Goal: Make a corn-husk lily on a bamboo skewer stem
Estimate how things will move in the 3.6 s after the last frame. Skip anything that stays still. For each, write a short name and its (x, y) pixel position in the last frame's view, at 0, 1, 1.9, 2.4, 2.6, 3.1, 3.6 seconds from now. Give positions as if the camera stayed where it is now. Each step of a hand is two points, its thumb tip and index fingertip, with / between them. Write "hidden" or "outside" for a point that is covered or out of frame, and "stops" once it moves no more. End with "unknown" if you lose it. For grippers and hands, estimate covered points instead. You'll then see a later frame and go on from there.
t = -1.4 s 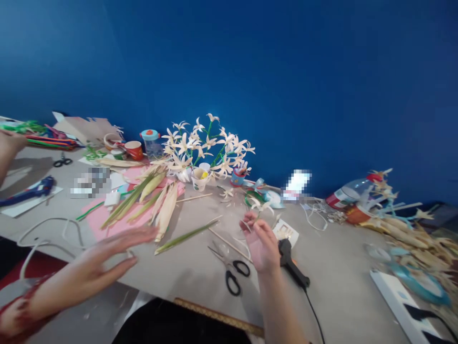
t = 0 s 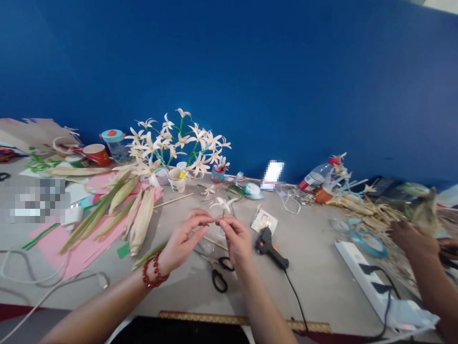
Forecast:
white corn-husk lily on a thin stem: (224, 205) (238, 200) (236, 203) stops
left hand: (206, 227)/(216, 223) (209, 218)/(208, 222) (218, 218)/(222, 219) (216, 215)/(217, 218) (222, 220)/(226, 220) (209, 206)/(209, 213) (220, 217)/(224, 218)
right hand: (221, 222)/(220, 223) (233, 218)/(233, 218) (231, 220)/(230, 226) (231, 220)/(230, 223) stops

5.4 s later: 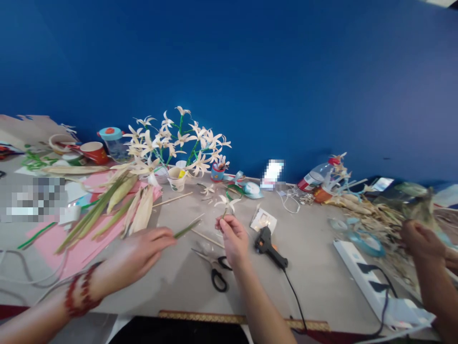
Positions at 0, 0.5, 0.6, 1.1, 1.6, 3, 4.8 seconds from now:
white corn-husk lily on a thin stem: (227, 204) (217, 210) (217, 214) (210, 214) (208, 213) (214, 221) (206, 216)
black hot glue gun: (269, 247) (269, 247) (269, 247) (269, 247) (267, 246) (327, 238) (227, 240)
right hand: (221, 221)/(220, 221) (215, 225)/(212, 229) (213, 225)/(211, 228) (254, 238)/(254, 231) (274, 257)/(271, 245) (330, 241)/(315, 237) (222, 249)/(222, 249)

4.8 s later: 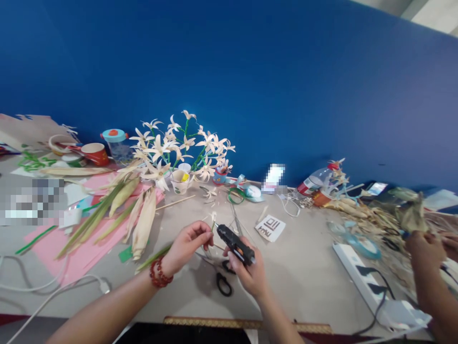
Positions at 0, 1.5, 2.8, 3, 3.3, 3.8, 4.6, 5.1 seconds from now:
white corn-husk lily on a thin stem: (213, 220) (212, 220) (211, 218) (210, 218) (210, 217) (206, 213) (205, 211) (217, 229)
black hot glue gun: (236, 245) (234, 252) (233, 254) (232, 253) (242, 242) (273, 251) (278, 258) (278, 258)
green ribbon: (237, 195) (237, 195) (237, 195) (237, 195) (237, 195) (237, 195) (241, 187) (231, 241)
left hand: (213, 232)/(211, 236) (212, 233)/(210, 234) (212, 233)/(209, 236) (212, 233)/(209, 237) (209, 234)/(207, 236) (207, 229)/(205, 233) (206, 226)/(204, 230) (217, 247)/(214, 247)
right hand: (229, 254)/(228, 253) (228, 257)/(229, 256) (227, 259)/(229, 260) (228, 257)/(229, 257) (241, 251)/(243, 242) (282, 258)/(280, 247) (248, 185)/(249, 184) (243, 243)/(242, 245)

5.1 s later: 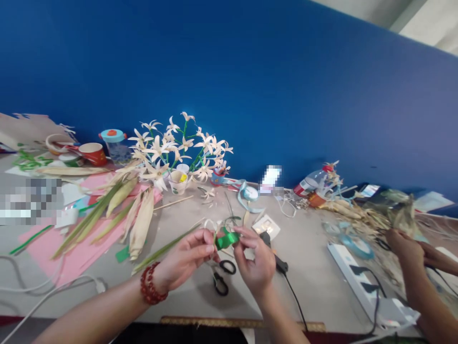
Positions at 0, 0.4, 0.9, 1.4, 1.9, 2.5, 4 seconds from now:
white corn-husk lily on a thin stem: (214, 228) (217, 236) (202, 222) (201, 221) (203, 227) (208, 230) (211, 231)
green ribbon: (227, 240) (218, 264) (220, 246) (215, 262) (218, 249) stops
left hand: (214, 246)/(211, 247) (212, 255)/(209, 256) (202, 243)/(200, 245) (200, 240)/(198, 242) (203, 244)/(201, 246) (208, 247)/(206, 249) (210, 250)/(207, 254)
right hand: (239, 243)/(238, 245) (232, 263)/(227, 254) (225, 261)/(224, 264) (227, 267)/(221, 270) (224, 261)/(225, 262) (218, 251)/(221, 256) (214, 241)/(221, 253)

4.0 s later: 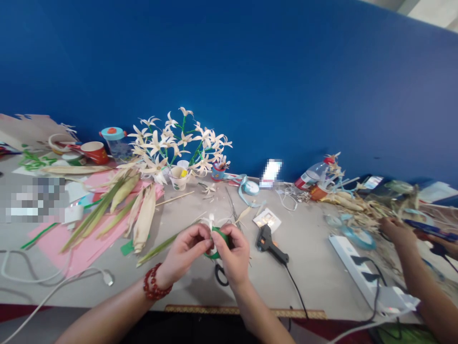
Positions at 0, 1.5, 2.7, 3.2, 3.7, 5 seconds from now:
green ribbon: (220, 239) (220, 239) (221, 237) (216, 243) (216, 244) (215, 248)
right hand: (214, 232)/(221, 243) (214, 232)/(218, 237) (218, 232)/(226, 232) (220, 235)/(220, 235) (221, 234)/(221, 238) (223, 233)/(223, 238)

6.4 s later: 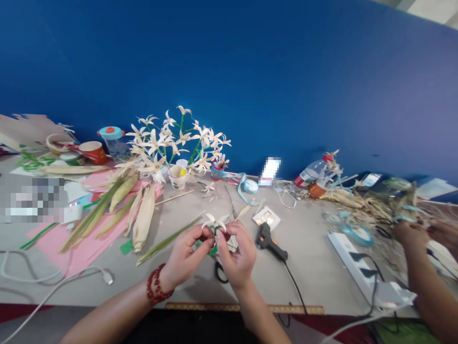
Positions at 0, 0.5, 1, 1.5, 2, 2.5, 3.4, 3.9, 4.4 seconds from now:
green ribbon: (214, 246) (214, 245) (214, 244) (214, 241) (214, 240) (211, 232) (216, 234) (223, 232) (218, 234)
left hand: (212, 238)/(210, 247) (212, 238)/(210, 247) (211, 238)/(210, 246) (211, 237)/(208, 245) (211, 237)/(214, 238) (209, 228)/(210, 221) (219, 224)/(215, 227) stops

